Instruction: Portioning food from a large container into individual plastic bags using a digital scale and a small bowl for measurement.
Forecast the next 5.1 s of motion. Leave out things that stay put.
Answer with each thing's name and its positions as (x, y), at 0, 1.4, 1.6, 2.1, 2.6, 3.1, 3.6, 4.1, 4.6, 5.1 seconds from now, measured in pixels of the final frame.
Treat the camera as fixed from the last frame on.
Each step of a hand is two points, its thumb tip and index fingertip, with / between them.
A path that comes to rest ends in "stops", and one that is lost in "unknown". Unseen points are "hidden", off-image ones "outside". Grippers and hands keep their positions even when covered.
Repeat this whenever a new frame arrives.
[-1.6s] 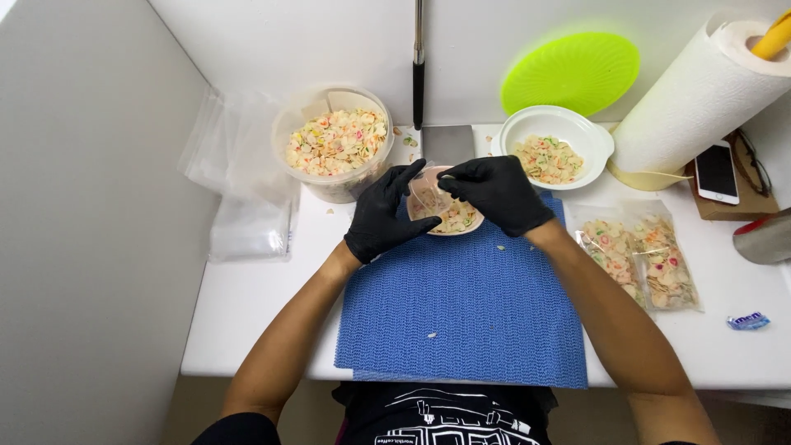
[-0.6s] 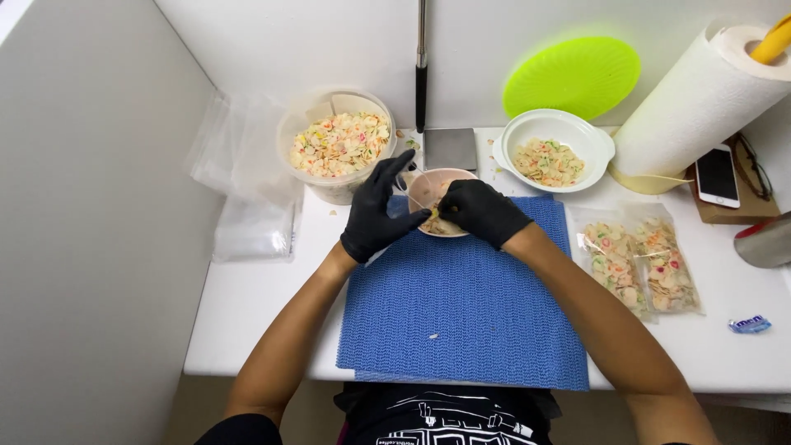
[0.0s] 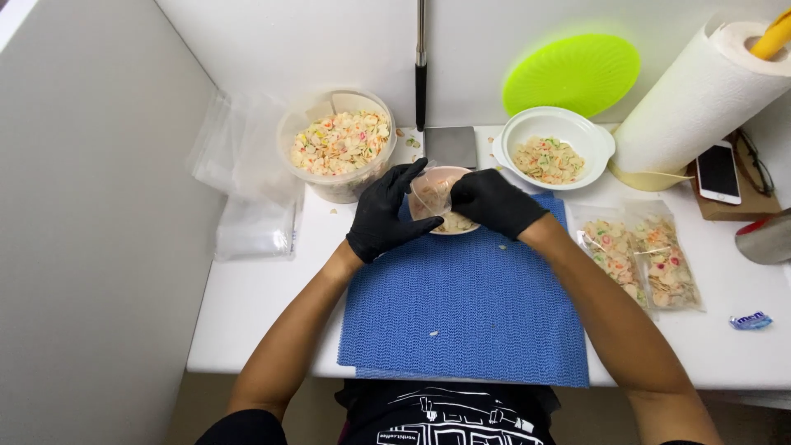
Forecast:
right hand: (451, 204)/(455, 196) (458, 182)/(456, 177) (446, 213)/(449, 202) (460, 181)/(460, 172) (447, 213)/(449, 205) (455, 187)/(457, 181) (448, 211)/(449, 207) (445, 179)/(443, 172) (452, 203)/(451, 197) (452, 177)/(451, 165)

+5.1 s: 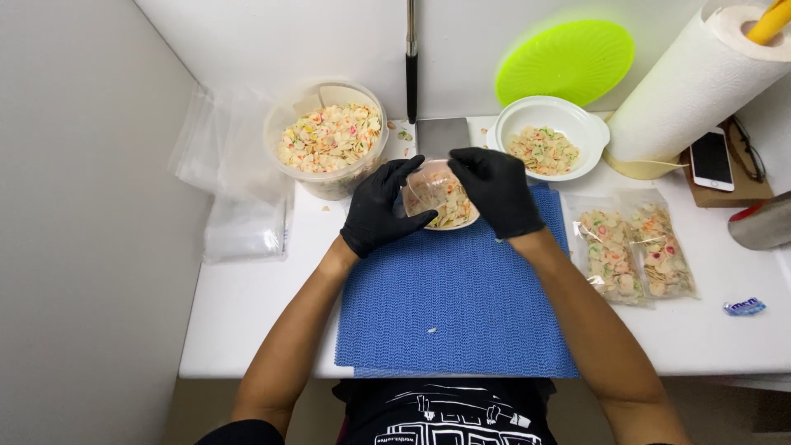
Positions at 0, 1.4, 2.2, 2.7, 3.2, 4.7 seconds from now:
right hand: (447, 172)/(445, 159) (451, 183)/(453, 177) (453, 186)/(454, 181) (440, 205)/(443, 198) (450, 178)/(448, 171) (453, 179)/(452, 173)

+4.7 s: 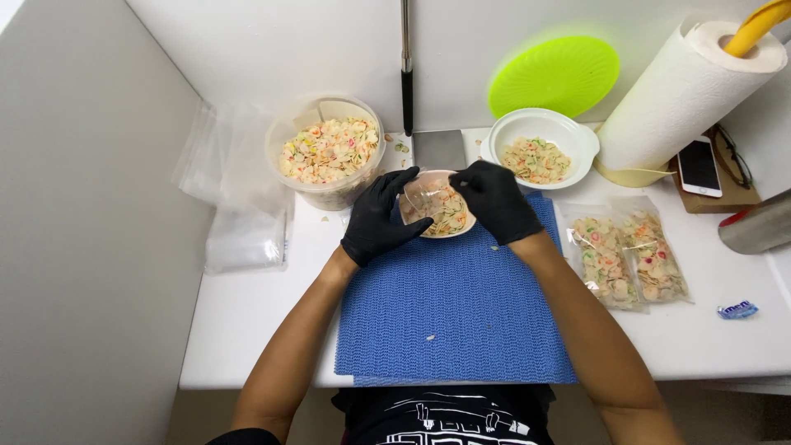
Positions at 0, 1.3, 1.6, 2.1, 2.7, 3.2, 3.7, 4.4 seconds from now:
right hand: (449, 188)/(448, 183) (444, 188)/(444, 181) (432, 192)/(434, 186) (437, 214)/(439, 206) (437, 193)/(439, 178) (434, 217)/(438, 205) (436, 189)/(441, 184) (446, 185)/(449, 179)

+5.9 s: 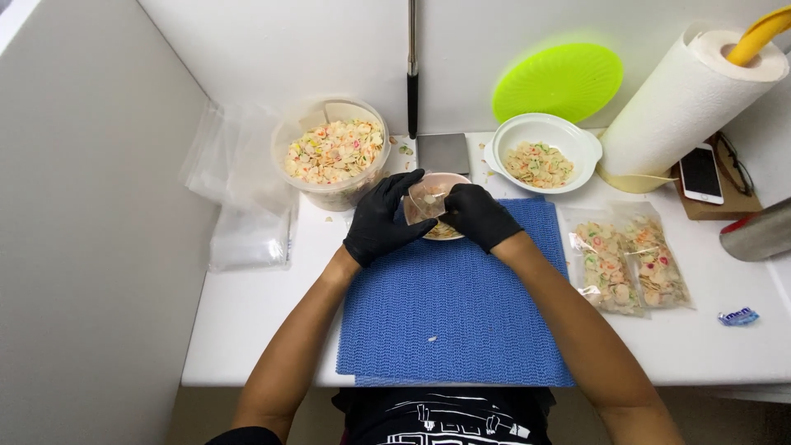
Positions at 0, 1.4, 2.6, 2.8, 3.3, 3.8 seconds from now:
right hand: (442, 217)/(443, 211) (446, 189)/(447, 184) (439, 213)/(445, 206) (444, 207)/(447, 201) (446, 213)/(446, 205) (439, 195)/(439, 186)

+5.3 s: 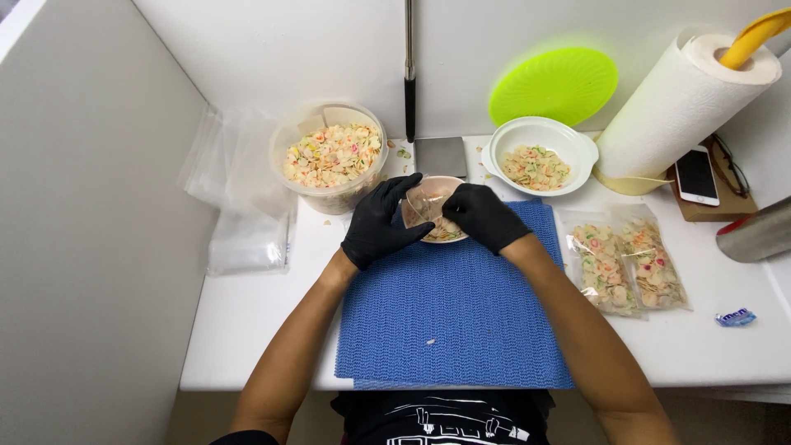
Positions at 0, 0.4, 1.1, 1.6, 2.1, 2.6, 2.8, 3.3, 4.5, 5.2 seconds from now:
clear plastic bag: (417, 208) (417, 208) (416, 207) (416, 208) (397, 239) (410, 213) (410, 208) (414, 207) stops
right hand: (442, 214)/(445, 211) (440, 218)/(443, 214) (439, 218)/(441, 214) (444, 183)/(446, 181) (437, 201)/(439, 199) (439, 208)/(440, 198) (431, 219)/(433, 209) (443, 208)/(446, 203) (437, 220)/(439, 208) (436, 196)/(436, 190)

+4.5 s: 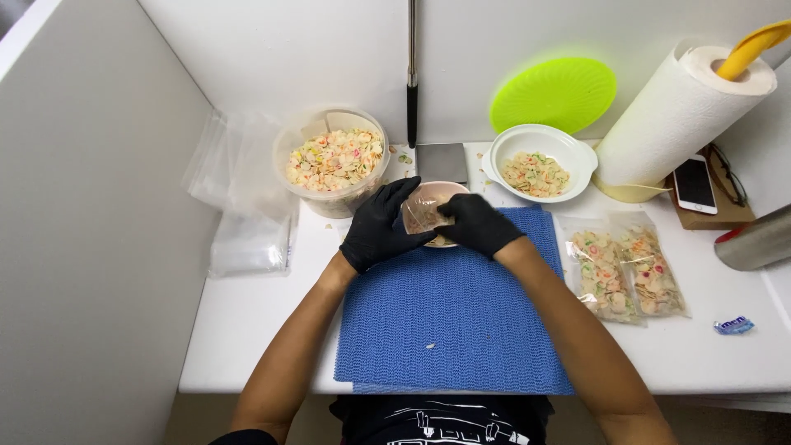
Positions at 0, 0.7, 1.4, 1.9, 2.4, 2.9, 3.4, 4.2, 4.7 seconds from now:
right hand: (438, 224)/(441, 212) (437, 201)/(438, 195) (444, 203)/(445, 195) (427, 204)/(428, 202) (437, 226)/(439, 221) (436, 199)/(434, 191) (440, 224)/(439, 218) (433, 194)/(441, 178) (439, 228)/(439, 218)

